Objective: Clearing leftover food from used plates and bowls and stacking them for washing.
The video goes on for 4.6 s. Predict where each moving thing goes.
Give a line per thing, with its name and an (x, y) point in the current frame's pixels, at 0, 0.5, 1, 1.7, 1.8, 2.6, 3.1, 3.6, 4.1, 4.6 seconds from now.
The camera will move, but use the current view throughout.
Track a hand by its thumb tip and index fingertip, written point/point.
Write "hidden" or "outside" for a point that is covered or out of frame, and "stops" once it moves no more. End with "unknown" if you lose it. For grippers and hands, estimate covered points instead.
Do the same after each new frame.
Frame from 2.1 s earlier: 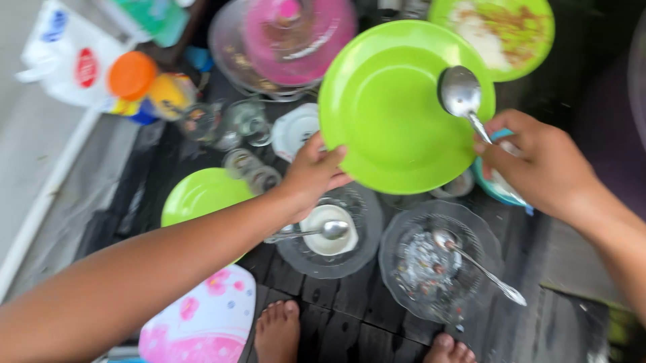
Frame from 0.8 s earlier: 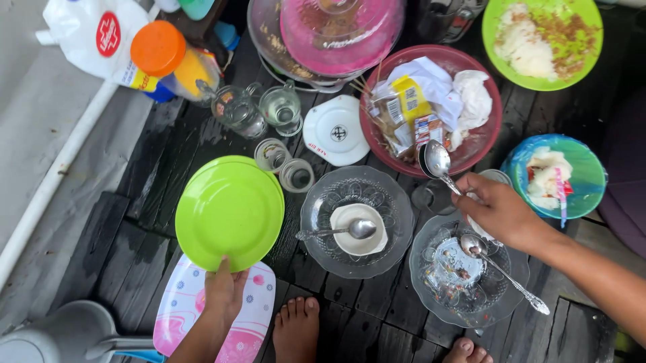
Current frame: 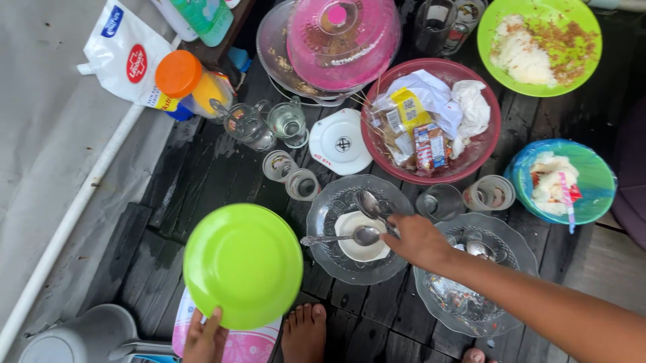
empty green plate: (243, 266) (292, 275) (362, 234) (357, 226) stops
pair of metal spoons: (387, 224) (403, 202) (413, 173) (379, 201) (380, 212) (550, 184) outside (618, 122) (576, 114) (587, 112)
small white bowl: (362, 236) (390, 230) (394, 197) (363, 229) (363, 240) (394, 336) (539, 133) (598, 100) (589, 108) (623, 101)
metal spoon: (342, 238) (366, 234) (367, 195) (337, 232) (336, 245) (373, 325) (507, 133) (567, 103) (547, 115) (584, 107)
crumpled white tissue: hidden hidden hidden hidden hidden (563, 230) (641, 186) (624, 152) (589, 138) (590, 199)
left hand: (215, 310)/(213, 293) (247, 308)/(247, 288) (316, 250)/(317, 244) (344, 242)/(333, 217) (344, 250)/(341, 229) (371, 330)/(383, 300) (507, 142)/(499, 127) (572, 107)/(554, 115) (532, 120)/(525, 126) (463, 293)/(457, 303)
right hand: (383, 236)/(391, 223) (409, 217)/(415, 215) (415, 189)/(421, 185) (385, 215)/(392, 213) (385, 226)/(394, 225) (548, 189)/(547, 190) outside (622, 125)/(609, 125) (583, 112)/(571, 119) (596, 167)/(575, 168)

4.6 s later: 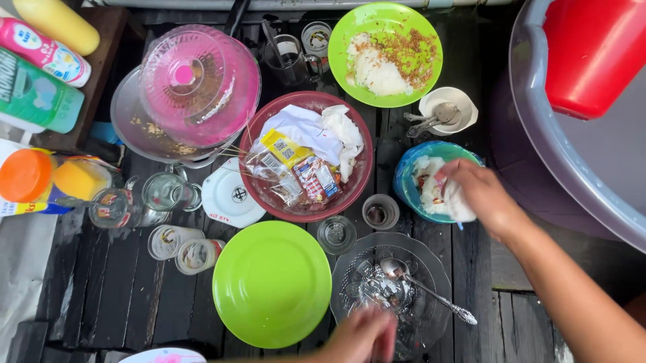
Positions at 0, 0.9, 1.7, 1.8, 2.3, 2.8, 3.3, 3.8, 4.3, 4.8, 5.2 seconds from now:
clear patterned glass bowl: (391, 293) (426, 299) (355, 196) (358, 199) (364, 191) (394, 157) (338, 147) (339, 144) (357, 145) (382, 143) (400, 138)
ornate metal spoon: (427, 289) (456, 284) (481, 173) (477, 152) (442, 124) (439, 123) (436, 122) (433, 121) hidden hidden hidden
clear plastic wrapper: (380, 292) (412, 310) (363, 212) (366, 214) (374, 201) (405, 172) (462, 141) (435, 170) (436, 177) hidden hidden
crumpled white tissue: (459, 202) hidden (494, 212) (486, 178) (464, 141) (491, 152) (525, 167) (507, 174) (490, 181) (474, 187) (414, 118)
left hand: (386, 324)/(385, 335) (380, 332)/(380, 308) (329, 248)/(324, 226) (330, 248)/(325, 227) (334, 240)/(329, 220) (371, 209)/(360, 186) (325, 197)/(313, 181) (324, 196)/(312, 180) (339, 200)/(328, 180) (360, 198)/(348, 179) (376, 193)/(362, 170)
right hand: (454, 172)/(440, 176) (473, 298)/(470, 294) (484, 180)/(482, 177) (474, 151)/(468, 151) (458, 110)/(452, 119) (434, 178)/(440, 156) (497, 169)/(505, 165) (453, 199)/(445, 181) (441, 191)/(436, 166) (462, 193)/(466, 173) (427, 125)/(420, 101)

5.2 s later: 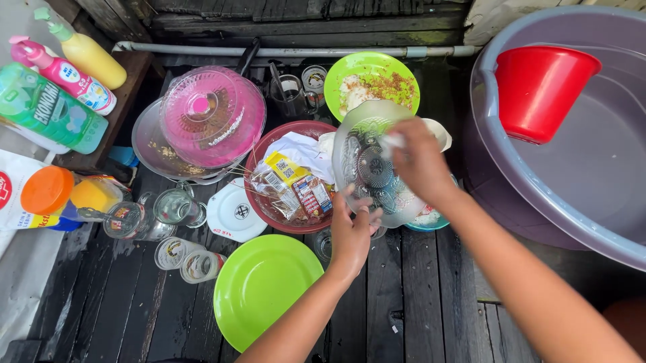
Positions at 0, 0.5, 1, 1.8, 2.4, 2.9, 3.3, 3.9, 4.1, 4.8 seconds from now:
empty green plate: (270, 294) (270, 294) (270, 294) (270, 294) (270, 294) (278, 300) (289, 305) (306, 293) (292, 312) (278, 308)
clear patterned glass bowl: (384, 163) (381, 158) (400, 152) (382, 134) (216, 234) outside outside (269, 350) (276, 319) hidden
crumpled white tissue: (392, 144) (398, 155) (407, 146) (411, 200) (353, 320) (343, 316) (355, 336) (379, 323) (362, 337) (340, 334)
left hand: (363, 207)/(351, 189) (352, 201)/(344, 177) (359, 194)/(356, 167) (347, 184)/(340, 157) (172, 288)/(176, 259) outside outside outside/(237, 361) outside/(240, 346) (219, 346)/(228, 342)
right hand: (402, 150)/(396, 131) (409, 167)/(395, 153) (411, 160)/(408, 145) (420, 194)/(416, 185) (338, 297)/(333, 295) (324, 300)/(327, 309) (339, 317)/(341, 329) (357, 299)/(360, 314) (342, 315)/(344, 328) (322, 319)/(326, 332)

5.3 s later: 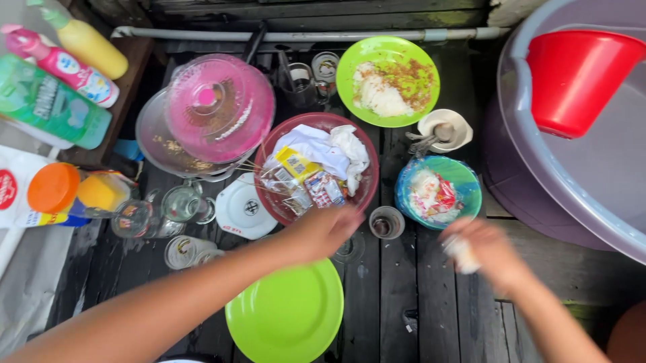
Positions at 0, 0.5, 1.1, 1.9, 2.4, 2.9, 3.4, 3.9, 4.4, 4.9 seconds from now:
crumpled white tissue: (461, 254) (482, 204) (478, 191) (488, 194) (494, 196) (477, 189) (454, 209) (461, 231) (481, 194) (429, 127)
left hand: (356, 226)/(359, 221) (400, 183)/(399, 168) (408, 188)/(405, 160) (410, 177)/(420, 155) (401, 201)/(420, 165) (414, 193)/(400, 147) (269, 216)/(259, 216) (287, 207)/(283, 198) (276, 205)/(271, 196) (289, 207)/(284, 200)
right hand: (456, 236)/(445, 237) (477, 182)/(469, 187) (485, 175)/(485, 170) (437, 198)/(439, 181) (493, 208)/(473, 171) (459, 197)/(454, 171) (441, 186)/(432, 190) (447, 203)/(438, 204) (477, 165)/(463, 166) (420, 108)/(420, 110)

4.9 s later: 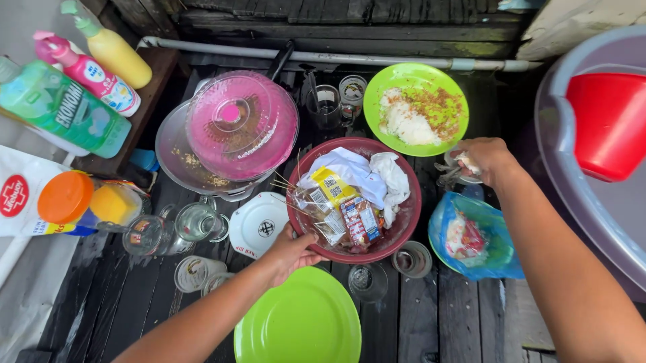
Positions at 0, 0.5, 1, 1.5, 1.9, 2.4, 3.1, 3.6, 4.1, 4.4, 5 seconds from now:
crumpled white tissue: (466, 163) (467, 157) (488, 217) (573, 171) (495, 201) (509, 237) (475, 213) (448, 237) (492, 249) (493, 261) (499, 231)
green plate with rice leftovers: (416, 109) (430, 109) (430, 121) (465, 168) (457, 171) (452, 170) (458, 176) (451, 176) (449, 178) (448, 188) (440, 186)
left hand: (316, 236)/(309, 227) (314, 233)/(285, 214) (400, 177)/(386, 137) (415, 206)/(413, 163) (414, 206)/(412, 162) (410, 207)/(407, 161) (417, 209)/(419, 165) (414, 212)/(414, 166) (412, 212)/(415, 164) (407, 217)/(411, 172) (408, 217)/(408, 170)
right hand: (459, 143)/(458, 145) (459, 136)/(461, 131) (471, 180)/(475, 163) (578, 178)/(598, 149) (505, 208)/(491, 192) (512, 239)/(508, 224) (484, 216)/(474, 199) (456, 248)/(449, 233) (497, 256)/(488, 242) (498, 261)/(493, 249) (506, 224)/(502, 222)

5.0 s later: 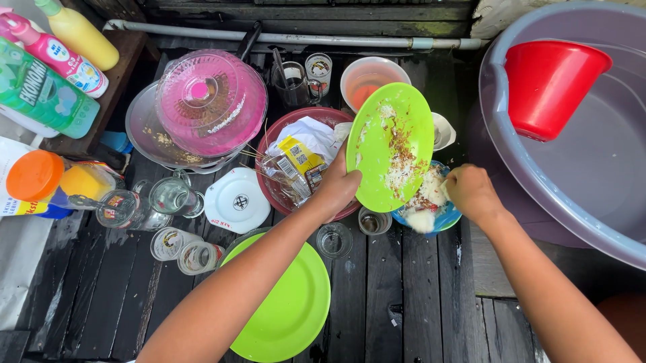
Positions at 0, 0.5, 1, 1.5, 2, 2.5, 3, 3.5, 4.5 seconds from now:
crumpled white tissue: (446, 188) (456, 187) (478, 159) (460, 164) (464, 151) (468, 138) (473, 124) (427, 144) (399, 162)
blue plastic bag of scraps: (427, 199) (428, 197) (435, 189) (431, 195) (441, 179) (439, 188) (432, 199) stops
green plate with rice leftovers: (390, 147) (382, 144) (380, 138) (389, 135) (376, 127) (394, 122) (411, 123) stops
left hand: (359, 175)/(358, 132) (355, 172)/(352, 129) (354, 169)/(346, 126) (356, 169)/(350, 123) (349, 162)/(342, 120) (361, 161)/(357, 118) (365, 156)/(374, 115) (365, 156)/(370, 110) (372, 158)/(374, 110)
right hand: (451, 180)/(448, 180) (467, 178)/(461, 174) (491, 146)/(481, 142) (471, 157)/(460, 146) (403, 217)/(406, 209) (456, 190)/(470, 198) (480, 134)/(478, 116) (443, 154)/(439, 141) (407, 170)/(400, 157)

